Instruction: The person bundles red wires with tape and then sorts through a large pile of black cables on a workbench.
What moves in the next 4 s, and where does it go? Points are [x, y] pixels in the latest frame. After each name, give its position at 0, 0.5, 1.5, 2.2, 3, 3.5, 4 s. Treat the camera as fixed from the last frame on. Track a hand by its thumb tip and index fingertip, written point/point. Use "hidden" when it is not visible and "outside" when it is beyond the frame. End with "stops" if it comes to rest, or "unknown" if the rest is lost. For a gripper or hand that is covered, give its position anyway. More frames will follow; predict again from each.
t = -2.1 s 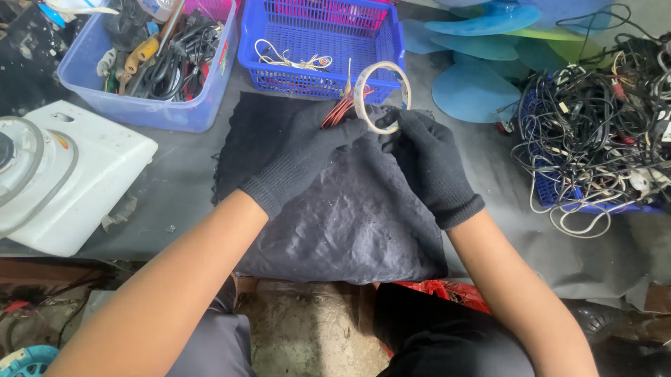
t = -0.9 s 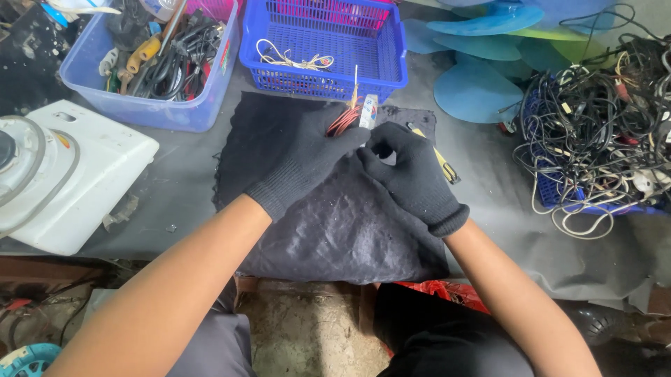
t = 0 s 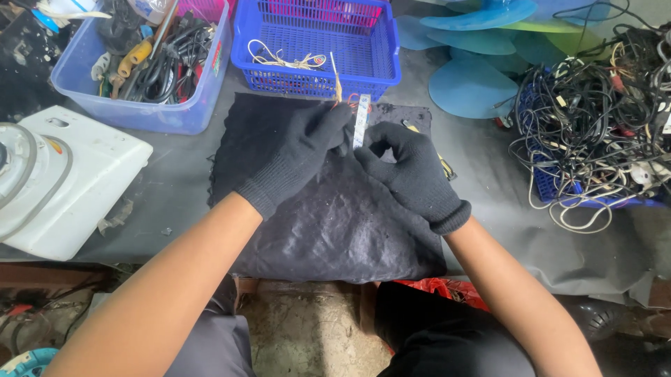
red wire bundle: [346, 106] [335, 119] [341, 127] [350, 138] [350, 141] [329, 108] [354, 117]
roll of clear tape: [361, 120] [363, 115] [360, 117] [366, 137] [379, 148] [383, 161] [377, 119]
left hand: [356, 115]/[350, 140] [368, 132]/[344, 143] [367, 141]/[339, 142] [369, 156]/[342, 159] [363, 170]/[351, 165] [345, 122]/[335, 140] [363, 127]/[349, 148]
right hand: [353, 149]/[363, 149] [354, 141]/[357, 144] [359, 136]/[368, 132] [380, 131]/[377, 138] [376, 141]/[373, 129] [382, 141]/[395, 164] [384, 102]/[370, 106]

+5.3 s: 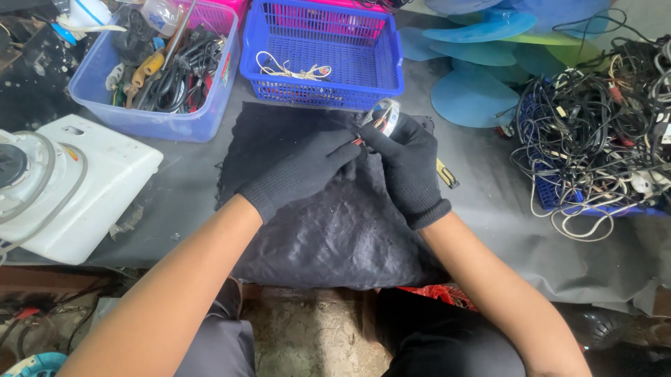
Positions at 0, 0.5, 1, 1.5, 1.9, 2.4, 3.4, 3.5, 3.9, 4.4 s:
red wire bundle: [363, 134] [359, 137] [363, 138] [342, 105] [358, 117] [367, 124] [381, 127] [379, 132] [386, 127] [390, 123]
roll of clear tape: [383, 118] [390, 113] [385, 118] [381, 129] [363, 151] [361, 158] [367, 163] [363, 166] [366, 143] [366, 125]
left hand: [364, 143]/[356, 169] [348, 128]/[356, 134] [366, 138]/[350, 173] [340, 122]/[326, 139] [349, 130]/[335, 131] [344, 139]/[331, 139] [338, 148]/[347, 144] [340, 149]/[342, 146] [376, 153]/[359, 149] [370, 142]/[371, 128]
right hand: [355, 124]/[369, 119] [363, 120]/[378, 114] [361, 126]/[377, 120] [385, 119]/[373, 124] [358, 139]/[359, 165] [372, 142]/[361, 147] [362, 155]/[360, 154] [361, 146]/[356, 156] [367, 140]/[359, 154] [375, 131]/[370, 154]

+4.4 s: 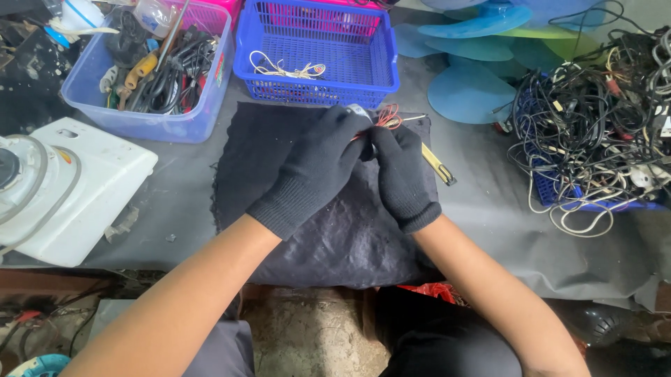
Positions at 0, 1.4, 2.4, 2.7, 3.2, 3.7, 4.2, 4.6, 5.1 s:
red wire bundle: [384, 120] [365, 128] [349, 135] [328, 130] [356, 119] [361, 131] [358, 135] [359, 142] [327, 129]
roll of clear tape: [360, 124] [352, 135] [369, 99] [360, 102] [359, 151] [353, 154] [355, 130] [363, 109] [349, 111]
left hand: [364, 140]/[365, 126] [349, 124]/[349, 123] [354, 131]/[349, 132] [351, 117]/[338, 124] [346, 120]/[348, 124] [349, 123]/[350, 125] [347, 130]/[351, 139] [350, 140]/[353, 149] [349, 136]/[344, 142]
right hand: [368, 129]/[364, 152] [367, 128]/[362, 147] [369, 111]/[367, 120] [358, 122]/[363, 129] [367, 122]/[357, 138] [340, 134]/[339, 145] [361, 97]/[342, 111] [355, 126]/[360, 121] [341, 139]/[354, 126]

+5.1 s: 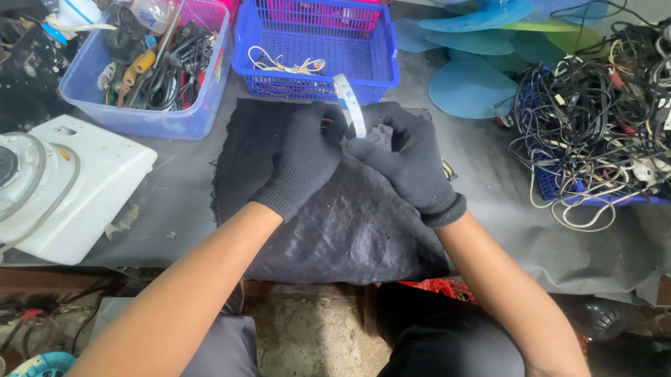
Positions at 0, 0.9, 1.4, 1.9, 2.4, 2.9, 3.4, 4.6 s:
red wire bundle: [327, 125] [347, 107] [355, 121] [369, 136] [369, 130] [362, 125] [357, 120] [365, 121]
roll of clear tape: [349, 107] [342, 142] [349, 140] [366, 136] [369, 131] [348, 150] [359, 133] [359, 148]
yellow utility knife: [447, 169] [447, 169] [447, 169] [447, 169] [447, 169] hidden hidden [424, 140]
left hand: [350, 132]/[344, 138] [334, 106]/[329, 117] [333, 114]/[337, 125] [357, 119]/[356, 138] [354, 122]/[353, 145] [345, 112]/[342, 132] [353, 119]/[348, 86] [362, 130]/[350, 123]
right hand: [341, 135]/[355, 122] [331, 146]/[328, 135] [349, 136]/[344, 135] [352, 145]/[359, 135] [339, 148]/[344, 141] [371, 128]/[373, 94] [367, 123]/[372, 112] [425, 152]/[428, 137]

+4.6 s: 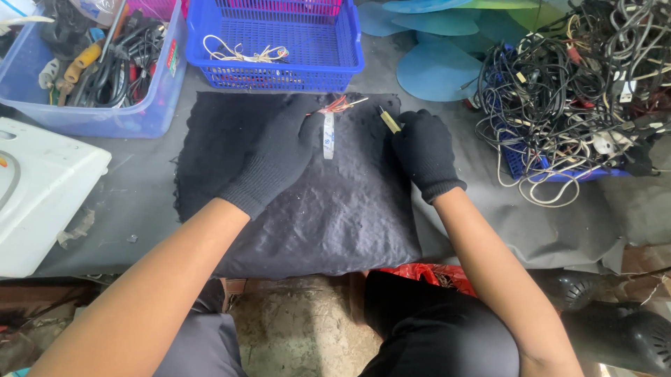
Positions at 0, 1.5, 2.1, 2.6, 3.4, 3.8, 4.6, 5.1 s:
red wire bundle: [332, 107] [324, 99] [320, 113] [316, 101] [319, 97] [317, 96] [316, 99] [317, 102]
roll of clear tape: [328, 135] [324, 131] [328, 136] [325, 125] [316, 119] [306, 112] stops
yellow utility knife: [391, 123] [343, 71] [359, 70] [367, 72] [362, 74] [361, 73] [380, 85] [383, 94]
left hand: [330, 116]/[317, 110] [315, 102]/[309, 94] [342, 126]/[324, 104] [331, 99]/[311, 69] [311, 101]/[315, 110] [295, 99]/[294, 101] [294, 100]/[290, 108] [297, 103]/[292, 107]
right hand: [399, 137]/[400, 121] [329, 67]/[324, 96] [330, 91]/[339, 110] [340, 81]/[344, 96] [338, 78]/[339, 89] [341, 73]/[337, 104] [363, 69]/[357, 102] [371, 78]/[361, 81]

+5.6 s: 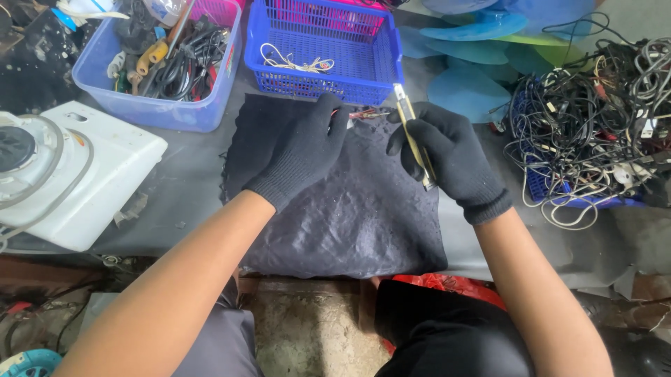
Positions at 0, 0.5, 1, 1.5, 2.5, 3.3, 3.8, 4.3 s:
red wire bundle: [362, 114] [362, 114] [365, 113] [365, 115] [374, 115] [397, 122] [407, 120] [385, 102]
roll of clear tape: [349, 123] [351, 125] [355, 124] [355, 127] [362, 132] [381, 138] [389, 145] [426, 123]
yellow utility knife: [413, 136] [383, 133] [391, 134] [386, 132] [395, 136] [428, 130] [454, 147] [454, 147]
left hand: [345, 113]/[338, 117] [345, 112]/[339, 117] [346, 110]/[344, 115] [349, 111]/[346, 114] [357, 115]/[355, 119] [381, 118]/[376, 119] [389, 116]/[386, 123] [365, 107]/[367, 115]
right hand: [402, 119]/[392, 130] [383, 145]/[385, 128] [389, 153]/[397, 133] [383, 152]/[392, 136] [400, 148]/[398, 130] [425, 138]/[428, 126] [389, 143]/[389, 134] [425, 140]/[432, 135]

